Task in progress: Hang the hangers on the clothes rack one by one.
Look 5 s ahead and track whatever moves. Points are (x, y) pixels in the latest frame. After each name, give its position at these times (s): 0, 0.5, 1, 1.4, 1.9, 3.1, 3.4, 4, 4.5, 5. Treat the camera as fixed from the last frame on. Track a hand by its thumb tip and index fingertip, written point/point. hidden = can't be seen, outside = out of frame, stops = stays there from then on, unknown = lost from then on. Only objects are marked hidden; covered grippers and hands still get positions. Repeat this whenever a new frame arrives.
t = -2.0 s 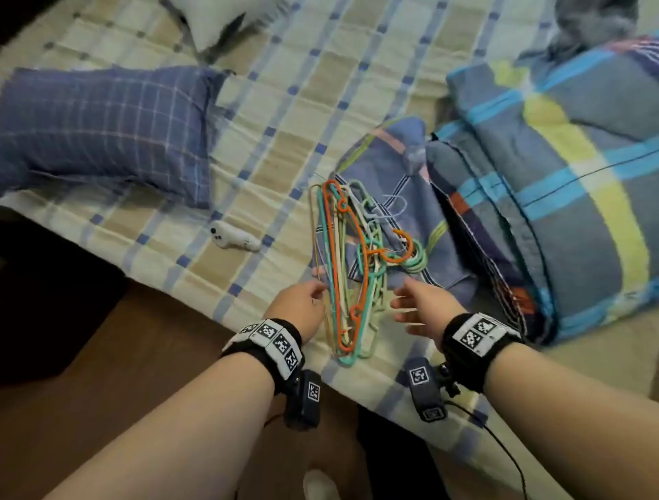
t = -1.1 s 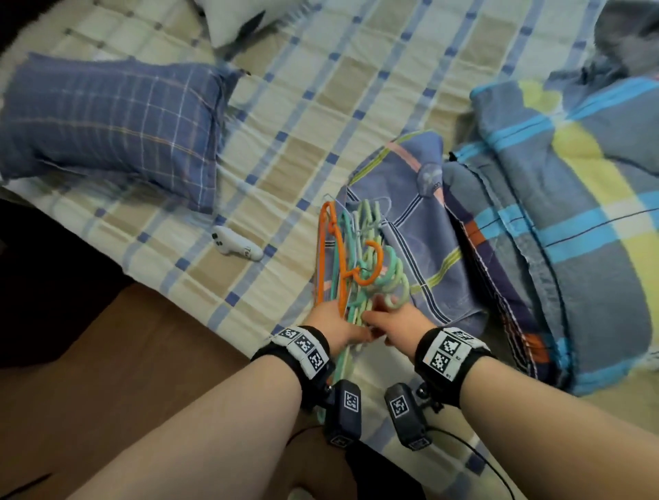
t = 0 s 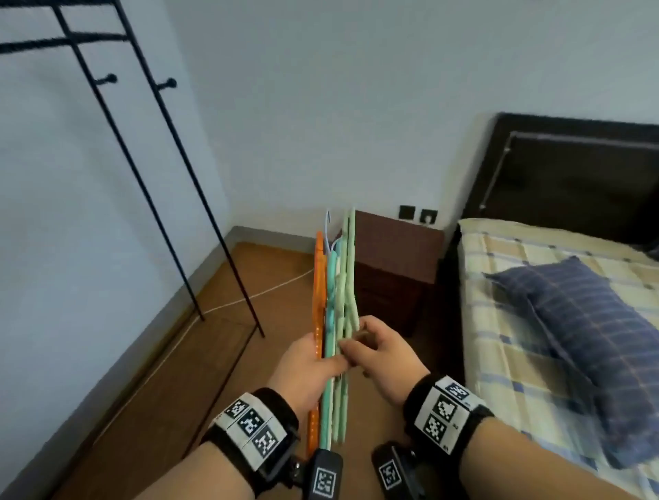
pale green plastic hanger: (350, 309) (141, 224) (119, 111) (87, 62) (69, 64) outside stops
pale green plastic hanger: (341, 314) (137, 233) (73, 157) (69, 124) (32, 112) (36, 87) (43, 69) (50, 67) (7, 30) (7, 30)
teal plastic hanger: (331, 325) (142, 251) (75, 179) (67, 150) (37, 142) (40, 142) (39, 148) (51, 141) (48, 141) (28, 153)
lavender wire hanger: (328, 237) (96, 169) outside (2, 69) outside hidden hidden hidden hidden outside
orange plastic hanger: (318, 325) (122, 251) (57, 173) (53, 141) (15, 129) (1, 122) (7, 130) (21, 122) (21, 124) outside
left hand: (351, 357)/(357, 332) (167, 272)/(174, 260) (98, 186)/(106, 190) (86, 155)/(93, 161) (54, 144)/(61, 146) (44, 128)/(46, 133) (39, 135)/(41, 141) (46, 123)/(52, 130) (49, 126)/(50, 128) (28, 139)/(38, 146)
right hand: (340, 343)/(343, 337) (174, 257)/(173, 252) (145, 131)/(142, 138) (105, 75)/(103, 88) (104, 85)/(105, 90) (41, 97)/(32, 83) (61, 79)/(47, 69) (61, 62)/(66, 68) (8, 98)/outside (16, 69)/(6, 68)

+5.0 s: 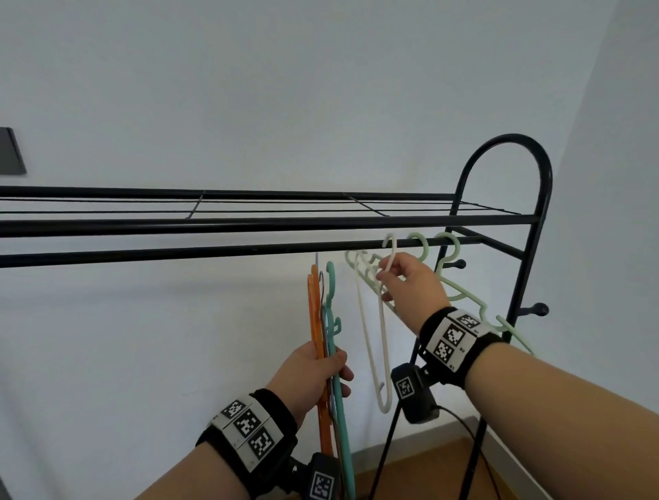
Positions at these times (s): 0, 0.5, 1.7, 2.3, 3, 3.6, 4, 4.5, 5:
white plastic hanger: (376, 320) (384, 310) (393, 276) stops
teal plastic hanger: (334, 356) (318, 360) (340, 342) (342, 336) (341, 338) (319, 346) stops
lavender wire hanger: (320, 289) (309, 303) (317, 342) (311, 333) (270, 331) (274, 342) (292, 356) (290, 345) (324, 338)
brown wire hanger: hidden hidden (326, 415) (317, 410) (273, 373) (286, 406) (287, 422) (273, 400) (271, 382)
orange plastic hanger: (318, 350) (308, 355) (304, 348) (296, 344) (261, 342) (265, 364) (278, 379) (256, 358) (257, 334)
left hand: (343, 348)/(346, 356) (330, 352)/(333, 357) (324, 354)/(333, 352) (317, 348)/(326, 345) (284, 336)/(289, 337) (290, 376)/(295, 375) (300, 414)/(308, 412) (275, 357)/(286, 361) (275, 336)/(287, 339)
right hand: (384, 271)/(378, 268) (386, 269)/(384, 266) (349, 254)/(344, 261) (353, 260)/(361, 261) (357, 263)/(351, 266) (311, 267)/(311, 281) (286, 283)/(291, 302) (311, 263)/(308, 287) (316, 261)/(315, 285)

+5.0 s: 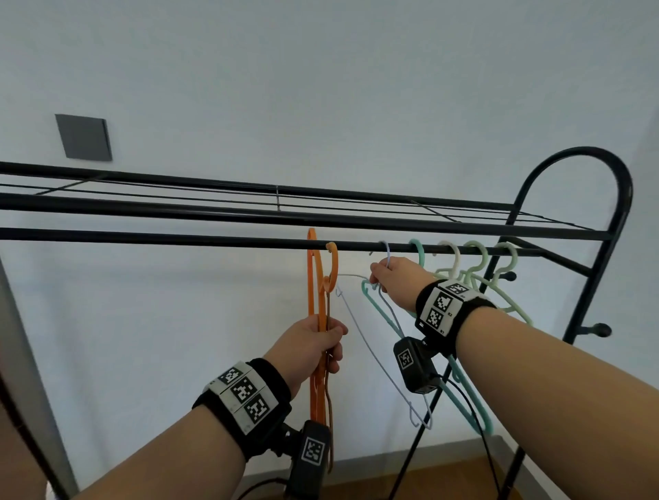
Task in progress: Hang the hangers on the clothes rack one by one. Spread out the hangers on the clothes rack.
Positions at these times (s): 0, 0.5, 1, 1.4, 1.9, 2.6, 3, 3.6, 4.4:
teal plastic hanger: (422, 335) (422, 335) (422, 335) (422, 335) (422, 335) (451, 352) (359, 349) (164, 360) (291, 339)
lavender wire hanger: (386, 335) (397, 347) (397, 347) (397, 347) (397, 347) (401, 344) (348, 350) (183, 355) (211, 309)
brown wire hanger: (328, 371) (339, 363) (341, 344) (342, 345) (366, 343) (376, 350) (244, 342) (22, 348) (112, 332)
orange plastic hanger: (319, 325) (334, 321) (323, 312) (320, 322) (335, 337) (349, 378) (155, 426) outside outside
left hand: (336, 328)/(346, 333) (352, 333)/(363, 335) (339, 297)/(351, 307) (335, 302)/(342, 315) (321, 277)/(302, 254) (369, 293)/(356, 233) (281, 291)/(273, 227) (110, 294)/(106, 217) (160, 275)/(131, 213)
right hand: (374, 260)/(371, 283) (360, 249)/(361, 274) (353, 243)/(349, 261) (355, 250)/(351, 266) (395, 248)/(389, 260) (383, 280)/(382, 235) (314, 281)/(320, 233) (172, 274)/(186, 222) (265, 276)/(276, 224)

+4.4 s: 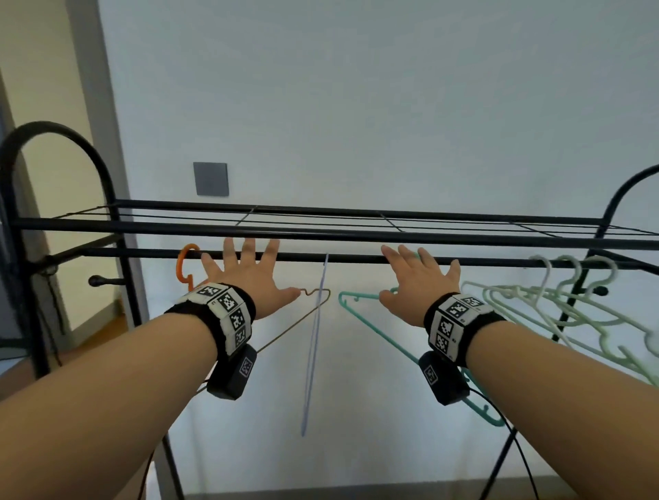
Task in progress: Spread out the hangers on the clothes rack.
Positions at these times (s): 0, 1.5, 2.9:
pale green plastic hanger: (556, 314) (533, 313) (506, 310)
white plastic hanger: (530, 307) (549, 340) (487, 328)
teal plastic hanger: (412, 340) (482, 360) (482, 360)
brown wire hanger: (273, 330) (358, 294) (358, 294)
orange plastic hanger: (191, 289) hidden (274, 314)
left hand: (302, 286)/(273, 238) (557, 271)/(538, 257) (497, 281)/(487, 244)
right hand: (380, 287)/(384, 244) (588, 291)/(571, 275) (552, 270)/(559, 258)

